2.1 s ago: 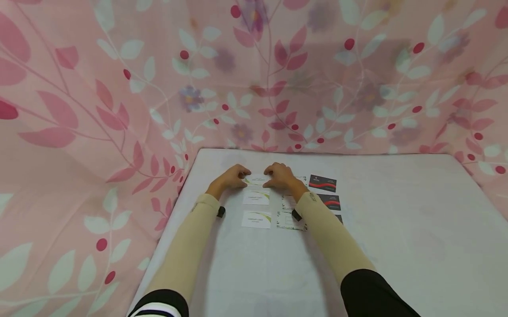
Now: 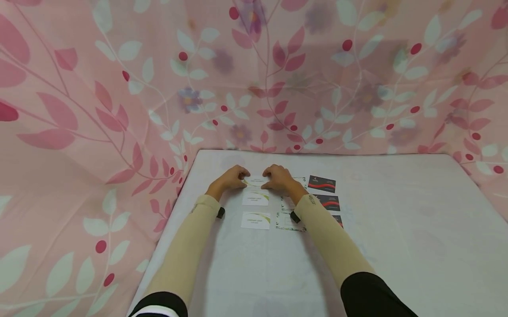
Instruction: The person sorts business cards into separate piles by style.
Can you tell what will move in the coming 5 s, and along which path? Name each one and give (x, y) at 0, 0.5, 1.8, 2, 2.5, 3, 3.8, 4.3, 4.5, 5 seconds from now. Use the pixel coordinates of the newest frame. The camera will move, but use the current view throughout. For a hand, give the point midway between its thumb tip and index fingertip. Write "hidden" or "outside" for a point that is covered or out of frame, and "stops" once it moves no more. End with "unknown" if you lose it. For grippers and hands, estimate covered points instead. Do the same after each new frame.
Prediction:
white business card with gold curve: (256, 199) (256, 199) (256, 199) (256, 199) (256, 198) (256, 198) (257, 195) (257, 189) (256, 188) (254, 182)
left hand: (246, 181) (245, 181) (247, 195) (248, 196) (249, 196) (248, 198) (249, 197) (247, 191) (246, 190) (245, 183)
right hand: (260, 182) (260, 181) (262, 195) (261, 197) (260, 197) (260, 198) (263, 190) (263, 186) (260, 188) (259, 183)

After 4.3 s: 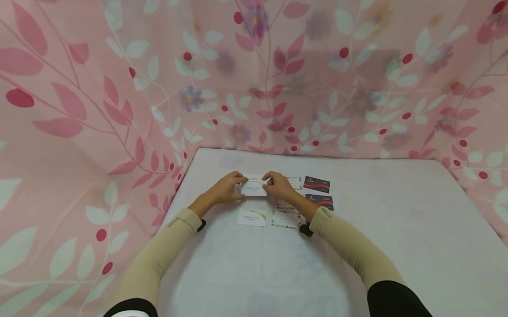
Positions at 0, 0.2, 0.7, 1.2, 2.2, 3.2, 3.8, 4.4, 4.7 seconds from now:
white business card with gold curve: (254, 188) (253, 187) (252, 181) stops
left hand: (245, 189) (243, 188) (243, 181) stops

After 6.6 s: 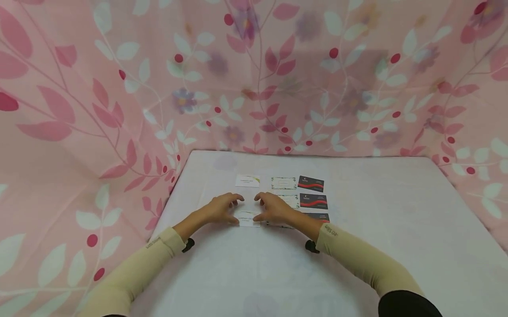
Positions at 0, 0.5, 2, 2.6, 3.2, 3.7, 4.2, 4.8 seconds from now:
white business card with gold curve: (248, 218) (247, 219) (247, 185) (248, 178) stops
left hand: (240, 214) (240, 220) (240, 187) (241, 179) stops
right hand: (253, 211) (252, 222) (251, 187) (252, 179) stops

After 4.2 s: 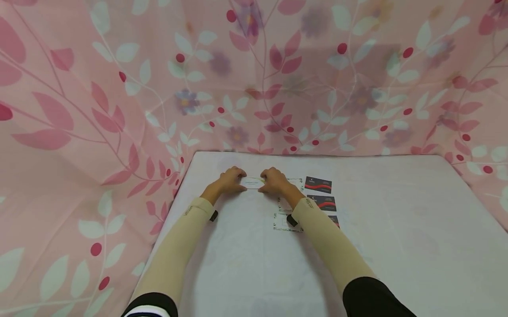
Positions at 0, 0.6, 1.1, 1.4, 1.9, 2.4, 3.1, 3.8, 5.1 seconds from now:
floral-bordered business card: (295, 182) (295, 182) (295, 182) (295, 182) (295, 182) (295, 185) (291, 185) (287, 186) (285, 185)
left hand: (244, 183) (244, 182) (246, 180) (256, 179) (279, 181) (282, 185) (279, 185) stops
right hand: (258, 184) (258, 183) (261, 180) (280, 180) (297, 181) (295, 183) (292, 184) stops

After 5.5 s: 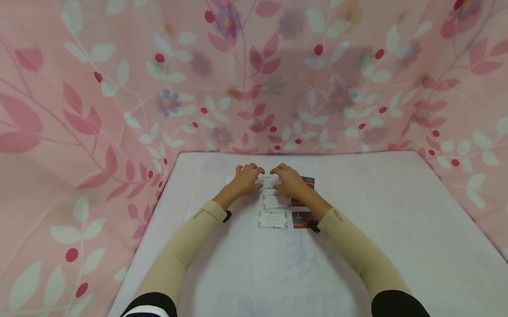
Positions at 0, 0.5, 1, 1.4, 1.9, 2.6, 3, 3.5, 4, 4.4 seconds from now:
floral-bordered business card: (276, 202) (276, 202) (275, 201) (275, 202) (271, 196) (269, 189) (269, 184) stops
left hand: (263, 180) (264, 197) (266, 202) (265, 203) (265, 197) (262, 191) (262, 185) stops
right hand: (271, 181) (280, 197) (281, 203) (281, 203) (278, 193) (274, 191) (274, 186) stops

